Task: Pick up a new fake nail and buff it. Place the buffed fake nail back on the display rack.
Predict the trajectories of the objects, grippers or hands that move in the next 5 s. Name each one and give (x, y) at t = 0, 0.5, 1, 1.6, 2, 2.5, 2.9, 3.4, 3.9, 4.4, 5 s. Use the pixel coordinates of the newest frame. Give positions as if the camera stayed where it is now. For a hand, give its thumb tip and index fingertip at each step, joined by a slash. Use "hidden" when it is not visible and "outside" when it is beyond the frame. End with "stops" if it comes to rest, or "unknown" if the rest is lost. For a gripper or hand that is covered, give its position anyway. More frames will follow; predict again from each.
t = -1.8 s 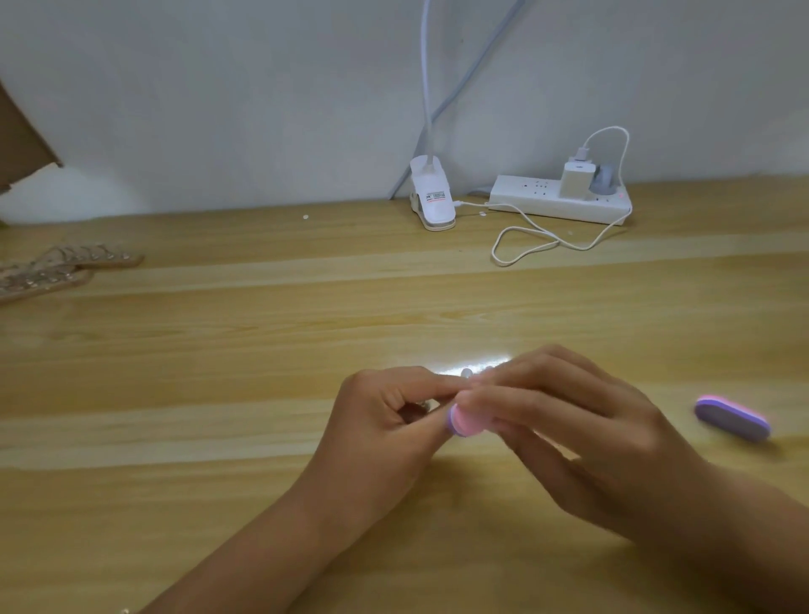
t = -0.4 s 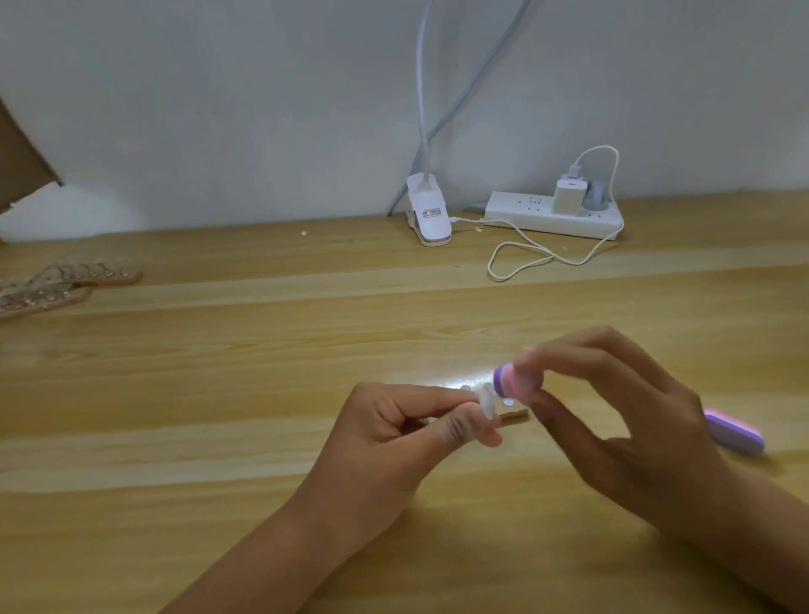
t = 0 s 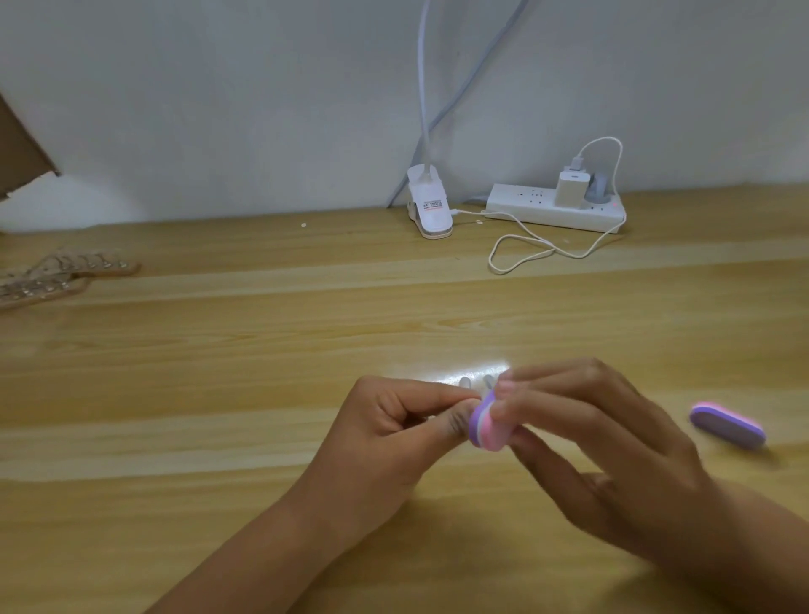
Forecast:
pink and purple nail buffer: (489, 423) (536, 342) (556, 362) (556, 362) (556, 362) hidden hidden hidden (542, 348) (350, 331) (331, 317)
clear nail display rack: (503, 403) (503, 403) (503, 403) (468, 409) (528, 300) outside outside outside hidden hidden hidden
clear nail display rack: (35, 294) (35, 294) (35, 294) (35, 294) (35, 294) (35, 294) (35, 294) (35, 294) (35, 294) (35, 294) outside
fake nail on metal stand: (483, 391) (479, 390) (482, 395) (513, 380) (571, 289) hidden hidden hidden hidden hidden hidden
left hand: (482, 409)/(503, 406) (476, 400)/(486, 408) (487, 407)/(470, 395) (437, 435)/(425, 404) (443, 328)/(442, 306) (733, 299)/(742, 281) (733, 294)/(733, 288) (717, 286)/(728, 288) (461, 277)/(459, 281) (67, 320)/(3, 287) (41, 304)/(33, 294)
right hand: (510, 406)/(497, 384) (546, 350)/(532, 344) (478, 411)/(469, 383) (507, 414)/(498, 376) (565, 318)/(576, 306) outside outside outside (548, 372)/(530, 351) (366, 355)/(362, 339) (342, 329)/(351, 321)

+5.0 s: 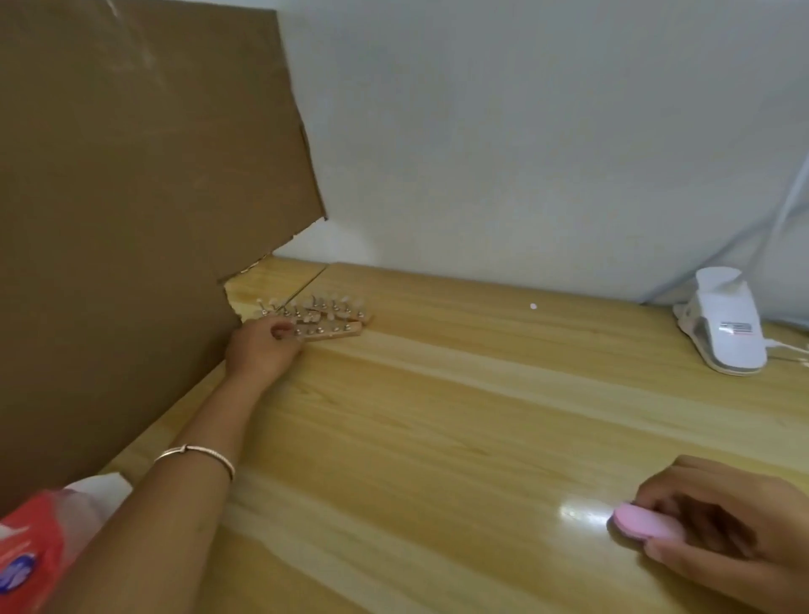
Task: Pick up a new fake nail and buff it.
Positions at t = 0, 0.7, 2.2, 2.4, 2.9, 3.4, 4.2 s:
pink and purple nail buffer: (647, 523) outside outside outside outside outside outside
clear nail display rack: (322, 332) outside outside stops
left hand: (295, 337)/(291, 325) outside outside outside outside outside outside
right hand: (654, 538)/(646, 508) outside outside outside outside outside outside

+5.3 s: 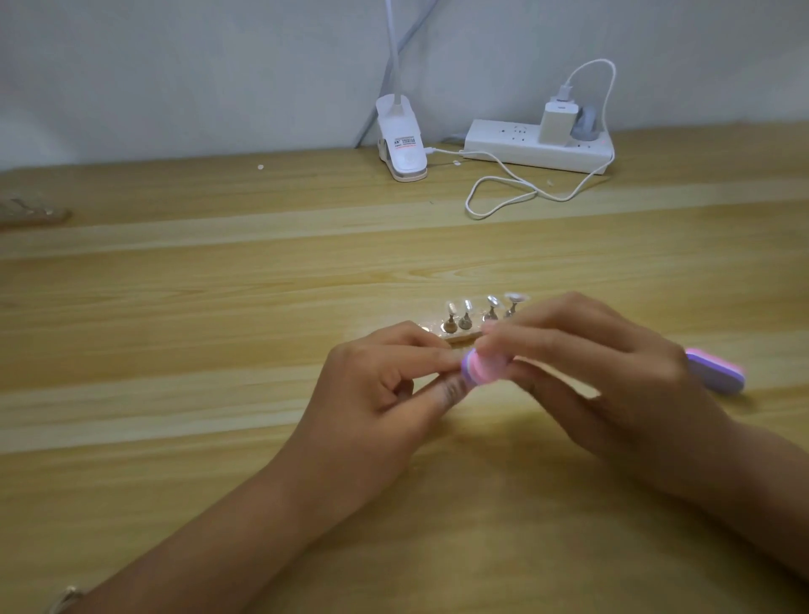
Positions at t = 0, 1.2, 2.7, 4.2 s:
pink and purple nail buffer: (484, 365) (482, 368) (505, 342) (485, 383)
left hand: (482, 380)/(499, 363) (477, 382)/(486, 386) (480, 375)/(497, 383) (477, 375)/(486, 410)
right hand: (508, 356)/(483, 342) (507, 353)/(480, 346) (523, 339)/(507, 320) (513, 362)/(482, 349)

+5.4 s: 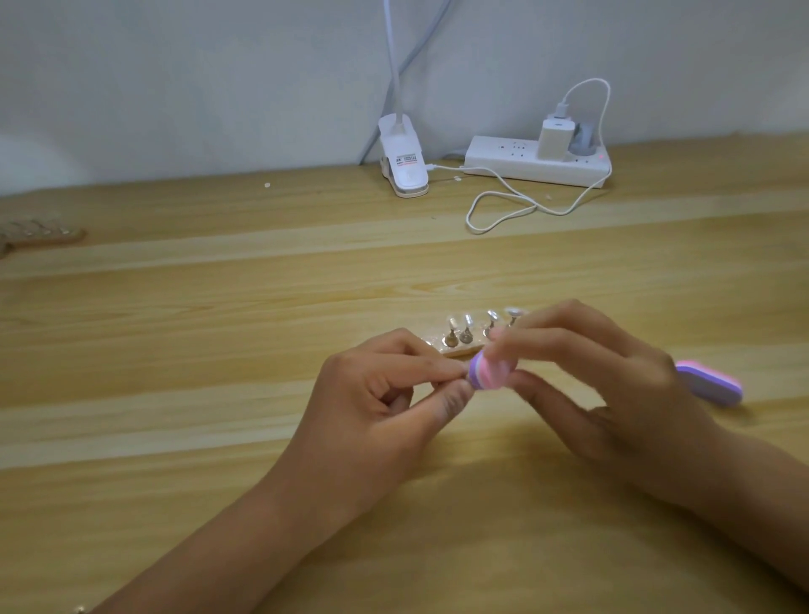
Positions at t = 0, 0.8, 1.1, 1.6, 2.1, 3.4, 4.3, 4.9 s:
pink and purple nail buffer: (489, 370) (489, 367) (483, 373) (482, 362) (471, 378) (466, 401) (480, 382) (496, 353)
left hand: (477, 392)/(493, 376) (476, 387)/(487, 373) (482, 394)/(488, 374) (468, 384)/(485, 376) (463, 397)/(489, 379) (475, 383)/(490, 370) (471, 374)/(490, 387) (474, 377)/(490, 394)
right hand: (509, 364)/(488, 354) (506, 362)/(489, 355) (499, 369)/(485, 357) (502, 361)/(484, 351) (493, 369)/(475, 362) (492, 387)/(472, 381) (501, 376)/(484, 367) (518, 351)/(499, 345)

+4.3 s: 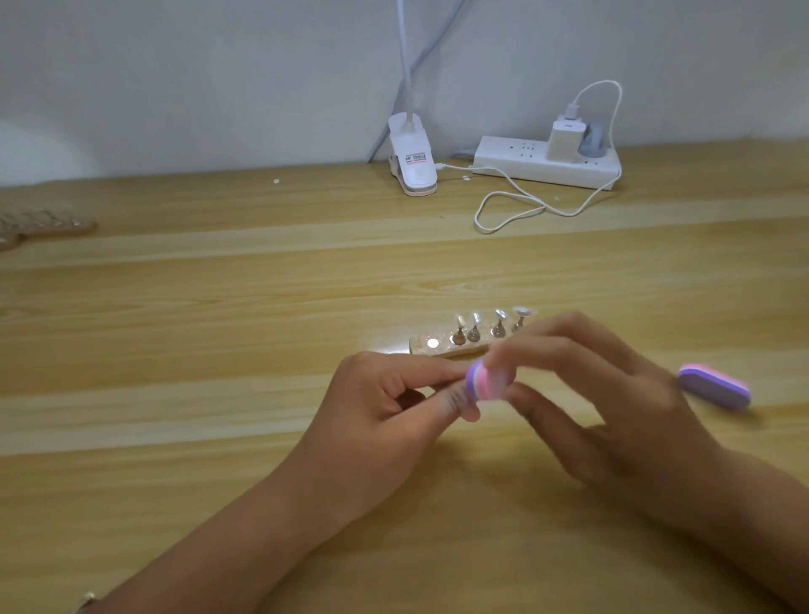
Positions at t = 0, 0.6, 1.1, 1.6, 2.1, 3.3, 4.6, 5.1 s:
pink and purple nail buffer: (488, 380) (505, 351) (498, 369) (503, 343) (497, 355) (510, 361) (491, 376) (480, 373)
fake nail on metal stand: hidden (482, 378) (480, 382) (433, 332) (429, 339) (402, 353) hidden hidden
fake nail on metal stand: (459, 333) (459, 333) (459, 333) (459, 333) (459, 333) (479, 398) (468, 377) hidden
left hand: (480, 372)/(499, 385) (483, 375)/(499, 392) (475, 390)/(491, 420) (432, 339)/(440, 336) (445, 356)/(440, 337) (476, 416)/(485, 411) (471, 389)/(488, 383) (472, 381)/(491, 366)
right hand: (510, 374)/(493, 365) (527, 350)/(508, 344) (521, 354)/(496, 352) (524, 343)/(508, 335) (518, 350)/(499, 345) (526, 360)/(510, 346) (524, 362)/(490, 354) (499, 374)/(480, 350)

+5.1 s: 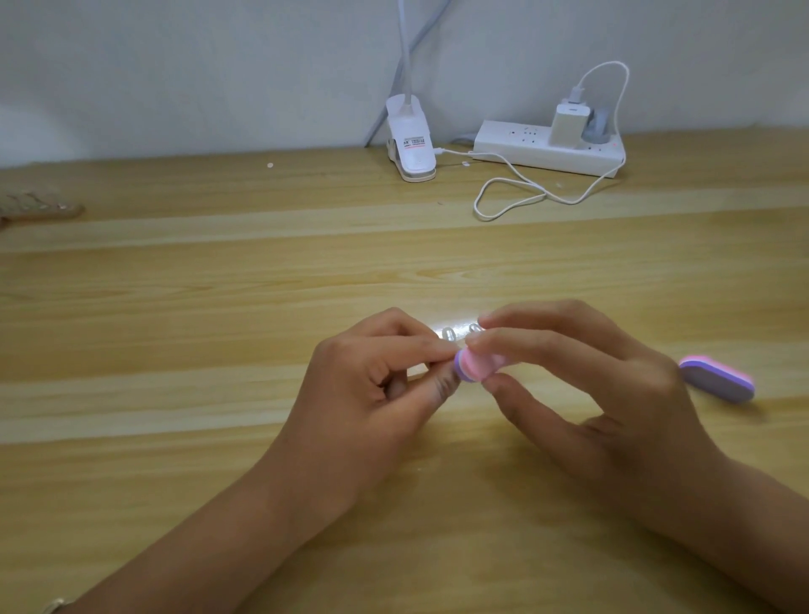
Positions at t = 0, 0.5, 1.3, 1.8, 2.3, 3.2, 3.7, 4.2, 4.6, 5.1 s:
pink and purple nail buffer: (478, 363) (486, 360) (487, 349) (478, 374) (483, 374) (491, 368) (512, 342) (494, 361) (485, 388) (489, 393)
left hand: (469, 372)/(489, 356) (470, 377)/(490, 361) (472, 373)/(484, 362) (465, 377)/(492, 365) (468, 370)/(488, 361) (467, 364)/(473, 365) (462, 352)/(482, 358) (469, 362)/(497, 378) (472, 368)/(493, 397) (467, 373)/(496, 405)
right hand: (497, 365)/(478, 339) (489, 371)/(476, 340) (489, 378)/(475, 308) (481, 392)/(470, 331) (478, 396)/(474, 335) (486, 396)/(482, 330) (507, 374)/(505, 304) (494, 389)/(488, 325) (492, 400)/(483, 343) (501, 408)/(483, 348)

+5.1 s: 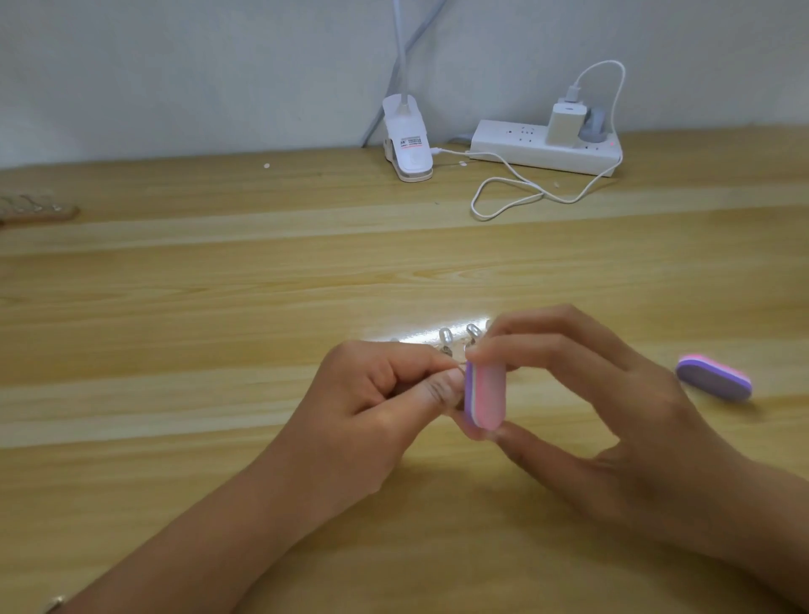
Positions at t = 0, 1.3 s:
pink and purple nail buffer: (485, 394) (500, 381)
left hand: (463, 373)/(492, 406) (454, 368)/(473, 419)

